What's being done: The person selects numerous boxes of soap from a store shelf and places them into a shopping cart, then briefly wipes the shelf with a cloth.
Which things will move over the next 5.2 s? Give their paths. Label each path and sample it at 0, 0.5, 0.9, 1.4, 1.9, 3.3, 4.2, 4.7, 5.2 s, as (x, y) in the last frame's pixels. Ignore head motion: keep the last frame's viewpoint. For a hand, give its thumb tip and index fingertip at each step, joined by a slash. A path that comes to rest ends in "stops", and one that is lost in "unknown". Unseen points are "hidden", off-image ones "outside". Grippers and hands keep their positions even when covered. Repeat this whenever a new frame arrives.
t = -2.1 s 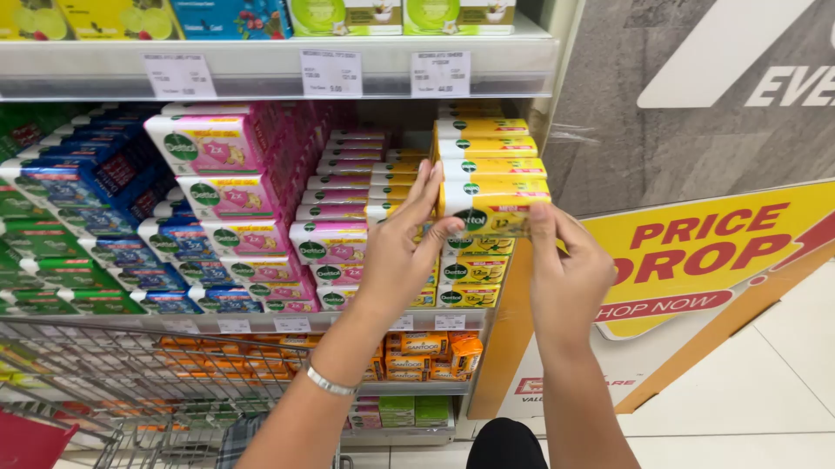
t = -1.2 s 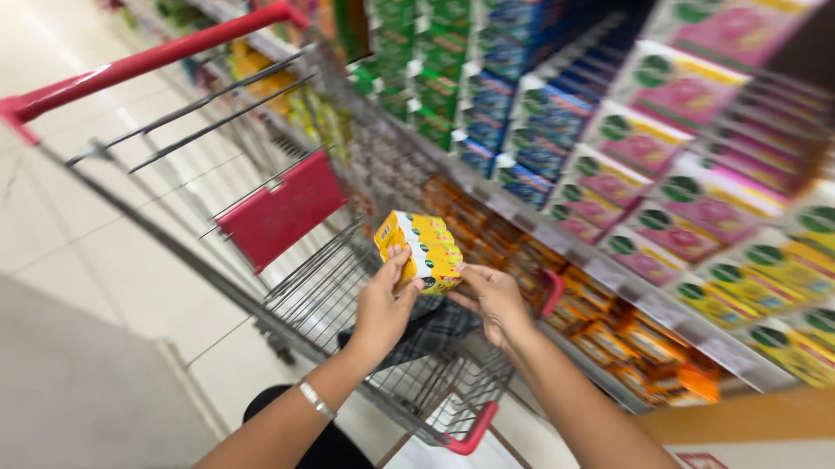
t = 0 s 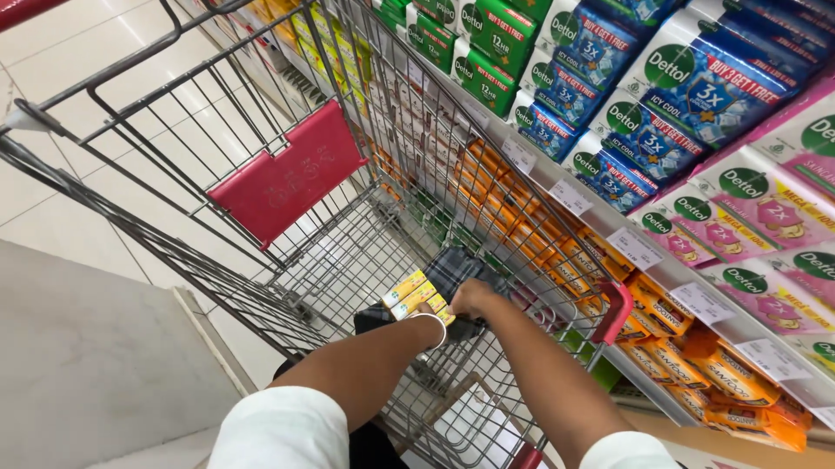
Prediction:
yellow Dettol soap multipack: (417, 298) (410, 301) (392, 296) (414, 322) (402, 315) stops
gray plaid cloth: (450, 280) (452, 292) (473, 324) (515, 316) (485, 245) (258, 411) (223, 298) (214, 303) (214, 303)
left hand: (442, 335)/(421, 314) (430, 354)/(428, 293) (408, 340)/(420, 292) (448, 316)/(443, 296) (425, 208)/(432, 213) outside/(308, 438) (172, 302)/(171, 298) (176, 315)/(127, 306) (295, 283)/(236, 239)
right hand: (448, 316)/(458, 312) (475, 330)/(466, 315) (470, 314)/(473, 309) (515, 262)/(502, 258) (547, 201)/(538, 146) (144, 354)/(26, 297) (306, 366)/(277, 323) (295, 410)/(243, 378) (425, 354)/(425, 289)

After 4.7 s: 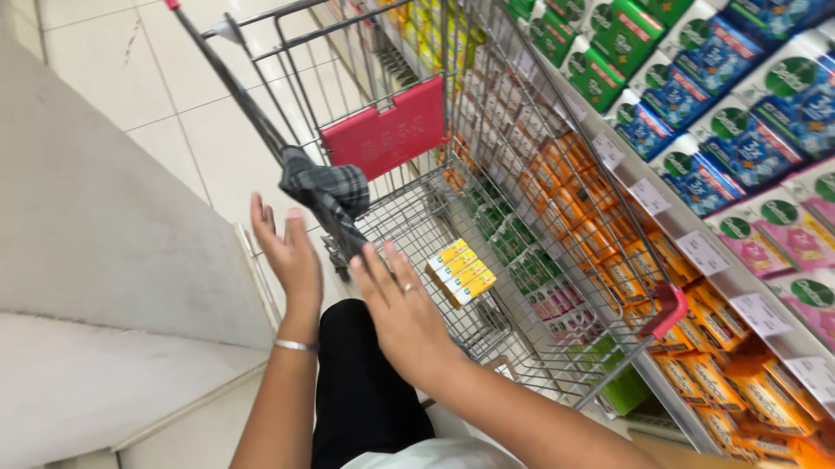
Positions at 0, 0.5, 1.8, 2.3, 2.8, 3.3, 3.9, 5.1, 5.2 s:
yellow Dettol soap multipack: hidden outside outside (562, 244) (483, 241) (473, 250) (487, 258) stops
left hand: (294, 212)/(259, 197) (419, 194)/(390, 145) outside (528, 243)/(519, 196) (503, 265)/(464, 237) (460, 305)/(446, 260) (498, 285)/(500, 279) outside outside
right hand: (379, 307)/(353, 264) (507, 281)/(520, 228) outside (584, 265)/(599, 243) (497, 245)/(496, 229) (481, 248)/(489, 228) (531, 260)/(520, 237) outside outside

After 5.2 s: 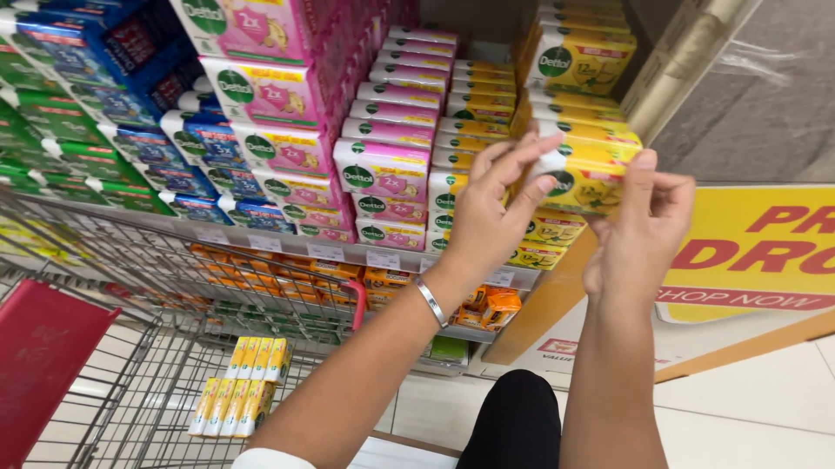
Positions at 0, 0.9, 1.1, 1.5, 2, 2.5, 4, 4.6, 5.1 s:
yellow Dettol soap multipack: (583, 163) (144, 331) (169, 367) (186, 383) (215, 396) stops
yellow Dettol soap multipack: (451, 176) (451, 176) (451, 176) (451, 176) (451, 176) (451, 176) (233, 327) (278, 334) (239, 343)
left hand: (552, 185)/(553, 136) (175, 311)/(177, 321) (190, 349)/(173, 370) (207, 374)/(196, 400) (232, 411)/(204, 387) (444, 254)/(432, 230) (232, 318)/(246, 314) (267, 331)/(242, 342) (308, 310)/(303, 315)
right hand: (651, 159)/(642, 177) (231, 301)/(223, 286) (223, 348)/(227, 330) (235, 378)/(230, 358) (251, 379)/(242, 347) (498, 222)/(503, 199) (257, 314)/(247, 286) (283, 323)/(274, 314) (307, 304)/(290, 278)

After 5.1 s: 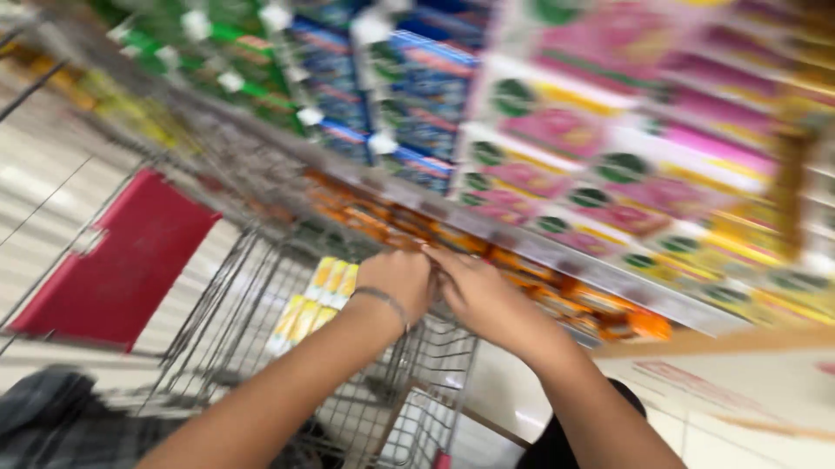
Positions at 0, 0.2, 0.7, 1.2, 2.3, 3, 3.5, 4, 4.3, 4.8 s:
yellow Dettol soap multipack: outside outside outside outside outside (301, 317) (306, 330) stops
yellow Dettol soap multipack: (750, 261) (750, 261) (750, 261) (750, 261) (750, 261) (750, 261) (750, 261) (750, 261) (750, 261) (738, 287)
left hand: (427, 278)/(418, 279) (615, 324)/(604, 301) (794, 335)/(786, 246) (760, 299)/(739, 241) (695, 358)/(634, 229) (307, 289)/(282, 303) (334, 303)/(287, 269) (597, 319)/(593, 252) (661, 315)/(635, 247) (634, 272)/(620, 258)
right hand: (444, 281)/(428, 244) (636, 316)/(627, 282) outside outside outside (334, 288)/(328, 283) (351, 299)/(346, 276) (684, 295)/(673, 271) (733, 298)/(763, 265) (738, 310)/(739, 273)

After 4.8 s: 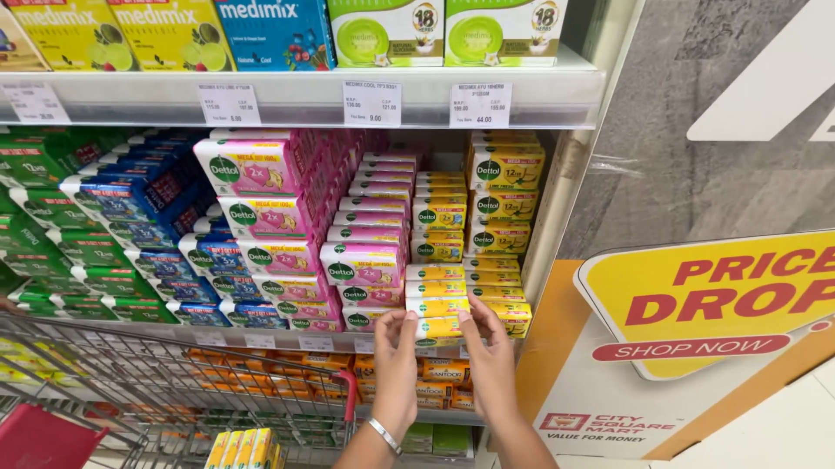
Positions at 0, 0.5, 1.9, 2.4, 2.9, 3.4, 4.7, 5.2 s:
yellow Dettol soap multipack: (437, 300) (387, 377) (229, 433) stops
yellow Dettol soap multipack: (502, 309) (502, 309) (502, 309) (502, 309) (501, 305) (501, 303) (360, 359) (217, 403)
left hand: (409, 317)/(408, 313) (386, 402)/(339, 334) (264, 398)/(250, 390) (461, 334)/(448, 303) (495, 338)/(475, 297) (481, 319)/(469, 301) (324, 379)/(312, 321) (188, 411)/(192, 410)
right hand: (466, 315)/(467, 295) (448, 362)/(435, 338) (268, 414)/(269, 386) (519, 325)/(524, 307) (529, 316)/(528, 310) (544, 307)/(532, 314) (433, 357)/(411, 331) (248, 390)/(249, 388)

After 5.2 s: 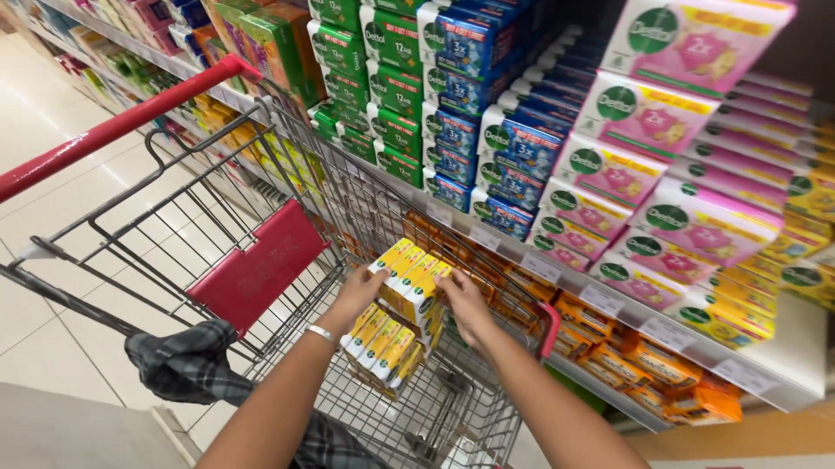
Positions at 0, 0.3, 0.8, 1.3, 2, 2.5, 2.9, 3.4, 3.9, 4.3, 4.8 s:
yellow Dettol soap multipack: (731, 307) (731, 307) (731, 307) (731, 307) (724, 308) (730, 315) (759, 338) (721, 376) (471, 323) (473, 328) (459, 337)
left hand: (388, 269)/(387, 268) (393, 284)/(377, 275) (474, 280)/(471, 251) (666, 351)/(660, 314) (692, 367)/(653, 294) (671, 360)/(650, 310) (693, 351)/(671, 315) (671, 368)/(649, 347) (439, 310)/(450, 298) (464, 317)/(457, 309) (463, 335)/(455, 327)
right hand: (437, 278)/(434, 275) (434, 288)/(438, 275) (484, 301)/(490, 278) (746, 369)/(753, 351) (724, 348)/(746, 332) (746, 345)/(759, 335) (776, 357)/(782, 349) (742, 414)/(751, 385) (490, 329)/(503, 305) (451, 288)/(486, 310) (421, 306)/(441, 307)

